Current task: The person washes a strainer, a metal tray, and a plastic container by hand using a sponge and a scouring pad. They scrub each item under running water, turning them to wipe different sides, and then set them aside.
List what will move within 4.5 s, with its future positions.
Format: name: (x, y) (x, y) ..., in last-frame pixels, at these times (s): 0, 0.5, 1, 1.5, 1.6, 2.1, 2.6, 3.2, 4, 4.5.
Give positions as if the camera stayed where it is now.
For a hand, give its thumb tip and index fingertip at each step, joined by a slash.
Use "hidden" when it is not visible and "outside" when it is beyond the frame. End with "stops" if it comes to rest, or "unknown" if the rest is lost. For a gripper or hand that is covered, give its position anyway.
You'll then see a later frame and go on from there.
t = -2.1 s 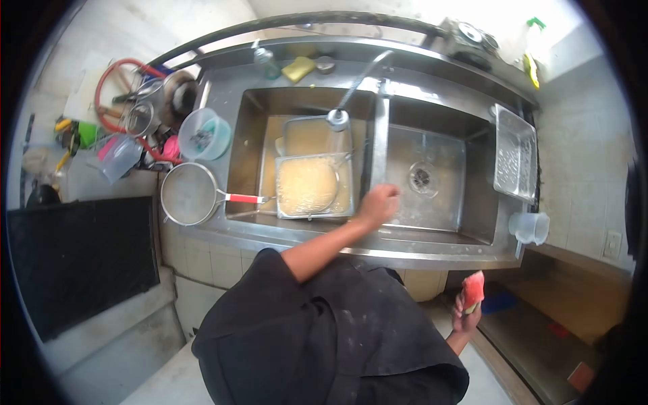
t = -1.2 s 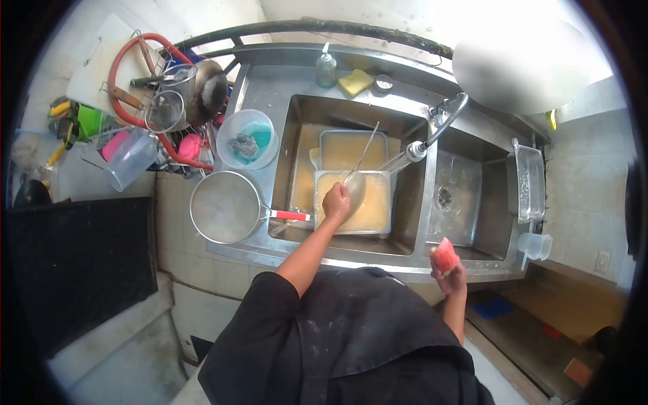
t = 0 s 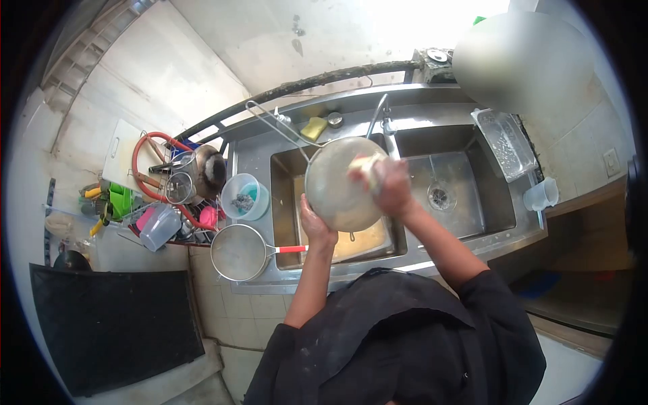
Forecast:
wire-handled mesh strainer: (345, 184) (361, 181) (366, 185) (344, 141) (355, 140) (428, 131) (428, 140) (417, 205) (423, 205) (417, 201)
yellow sponge with red scouring pad: (367, 169) (405, 135) (403, 146) hidden hidden hidden hidden (437, 187) (402, 197) (395, 210)
left hand: (304, 193)/(322, 183) (310, 185)/(328, 175) (305, 155)/(324, 151) (319, 158)/(331, 143) (319, 164)/(332, 147) (329, 185)/(322, 186) (414, 186)/(409, 170) (400, 218)/(398, 237) (404, 223)/(394, 235) (396, 213)/(392, 227)
right hand: (362, 187)/(360, 177) (407, 141)/(407, 133) (393, 140)/(377, 156) (371, 189)/(357, 164) (372, 179)/(368, 147) (478, 132)/(451, 114) (451, 148)/(428, 133) (434, 186)/(434, 181) (407, 199)/(405, 194) (399, 214)/(397, 214)

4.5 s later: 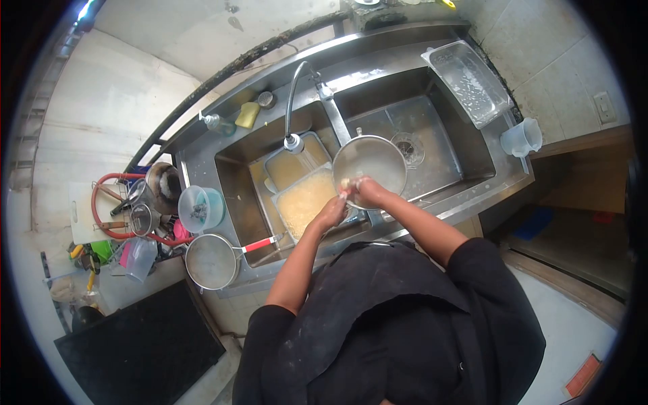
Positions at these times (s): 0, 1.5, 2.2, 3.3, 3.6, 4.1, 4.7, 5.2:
wire-handled mesh strainer: (370, 171) (209, 263) stops
yellow sponge with red scouring pad: (346, 186) hidden (272, 188) (424, 209) (369, 190) (338, 173) stops
left hand: (347, 191)/(347, 206) (222, 286)/(223, 290) (248, 249)/(245, 245) (326, 200)/(327, 203) (339, 205)/(337, 204) (340, 197)/(340, 199) (330, 219)/(329, 223) (320, 210)/(320, 212)
right hand: (351, 190)/(349, 190) (206, 201)/(204, 195) (275, 189)/(267, 178) (427, 209)/(426, 200) (378, 191)/(373, 181) (345, 179)/(337, 174) stops

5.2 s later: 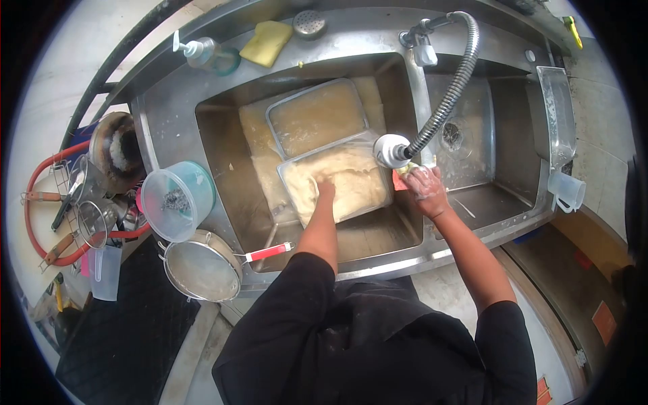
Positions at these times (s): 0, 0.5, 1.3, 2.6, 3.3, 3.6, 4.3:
yellow sponge with red scouring pad: (405, 175) (403, 173) (404, 174) outside hidden hidden hidden
large deep metal tray: (335, 182) (334, 184) (321, 212) outside (571, 336) (588, 227) (571, 199)
left hand: (330, 175)/(327, 177) (386, 157)/(380, 156) (361, 202)/(352, 197) outside unknown
right hand: (410, 183)/(403, 173) (410, 182)/(405, 174) (412, 183)/(406, 174) outside/(416, 393) (606, 252)/(606, 230) (579, 212)/(570, 195) (525, 257)/(523, 237)

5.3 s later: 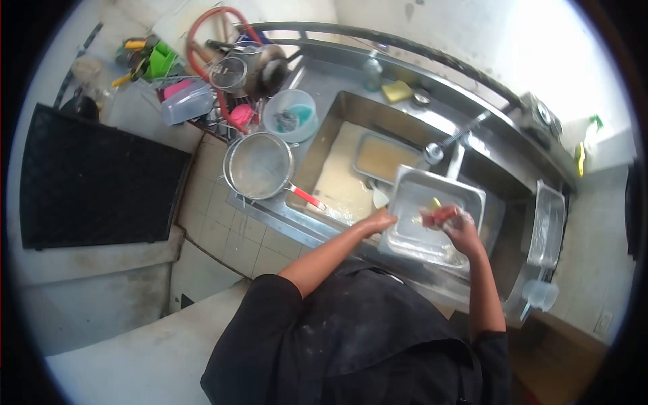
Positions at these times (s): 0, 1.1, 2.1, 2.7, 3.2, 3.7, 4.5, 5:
yellow sponge with red scouring pad: (436, 214) (348, 136) (440, 204) (477, 238) (426, 237) (473, 230) (420, 235) (455, 265)
large deep metal tray: (433, 218) (430, 213) (445, 227) (458, 238) stops
steel wool scourer: (286, 120) (286, 120) hidden hidden hidden (476, 229) hidden hidden
left hand: (396, 217)/(399, 209) (394, 205)/(398, 197) (414, 201)/(412, 194) (431, 209)/(430, 204) (431, 211)/(428, 205) (432, 213)/(430, 207) (431, 208)/(428, 202) (433, 208)/(431, 201)
right hand: (435, 219)/(436, 211) (341, 138)/(351, 132) (443, 205)/(442, 200) (470, 238)/(471, 240) (431, 240)/(432, 240) (471, 228)/(471, 230) (421, 236)/(419, 226) (456, 257)/(457, 260)

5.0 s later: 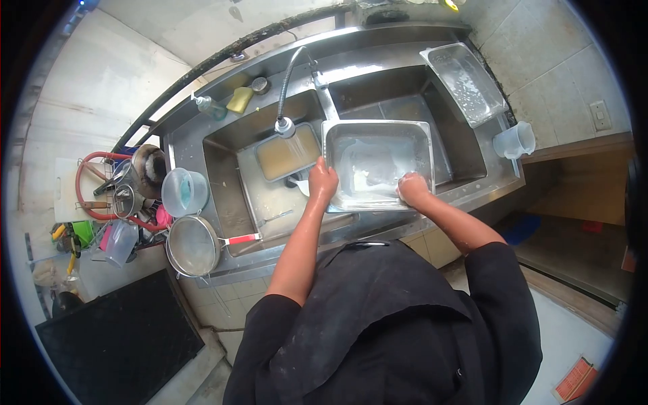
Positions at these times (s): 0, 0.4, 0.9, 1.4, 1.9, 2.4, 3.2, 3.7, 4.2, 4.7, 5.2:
yellow sponge with red scouring pad: (403, 188) (348, 187) (342, 194) (405, 200) hidden hidden hidden hidden (484, 100) (477, 101) (456, 73)
large deep metal tray: (378, 165) (375, 165) (375, 164) (385, 153) (400, 108) (388, 83) (421, 99) (435, 73) (464, 81) stops
narrow soapy metal tray: (465, 83) (465, 83) (465, 83) (465, 83) (465, 83) (465, 83) (465, 83) (465, 83) (478, 72) (477, 74) (473, 76)
left hand: (331, 165)/(325, 161) (330, 165)/(324, 160) (330, 164)/(324, 159) (352, 139)/(351, 130) (351, 114)/(374, 110) (370, 116)/(392, 106) (374, 111)/(385, 110) (415, 112)/(428, 114) (331, 175)/(338, 176) (290, 219)/(297, 216) (275, 222)/(280, 217)
right hand: (397, 182)/(402, 182) (360, 175)/(354, 172) (345, 189)/(341, 184) (413, 207)/(407, 194) (465, 139)/(454, 148) (414, 165)/(410, 145) (514, 111)/(488, 100) (428, 131)/(428, 120) (475, 101)/(483, 101) (472, 95)/(478, 96) (458, 79)/(454, 78)

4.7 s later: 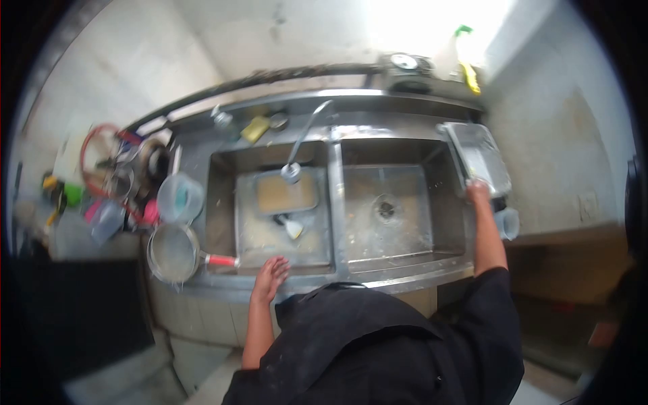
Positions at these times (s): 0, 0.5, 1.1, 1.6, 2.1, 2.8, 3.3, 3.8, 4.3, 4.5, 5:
yellow sponge with red scouring pad: (473, 183) (459, 157) (167, 198) (191, 190) (235, 196) (312, 233) (316, 242) (310, 232) (309, 228) (307, 221) (228, 224)
shallow rectangular metal tray: (287, 191) (287, 191) (287, 191) (287, 191) (287, 191) (287, 191) (287, 191) (284, 192) (266, 203) (258, 213) (228, 234)
steel wool scourer: hidden hidden (178, 198) (207, 205) (244, 214) (318, 238) (321, 247) (315, 239) (314, 234) (311, 229) hidden
left hand: (274, 257)/(280, 256) (259, 256)/(265, 253) (171, 196)/(162, 194) (202, 196)/(193, 183) (240, 194)/(237, 192) (288, 204)/(285, 199) (292, 201)/(290, 198) (293, 210)/(296, 206) (274, 208)/(277, 206) (267, 217)/(267, 214) (222, 226)/(216, 223)
right hand: (469, 177)/(474, 179) (459, 163)/(456, 161) (208, 208)/(210, 202) (280, 235)/(284, 236) (275, 209)/(267, 214) (317, 235)/(310, 222) (322, 248)/(314, 234) (318, 239)/(308, 219) (313, 232)/(309, 217) (308, 231)/(307, 217) (226, 240)/(229, 220)

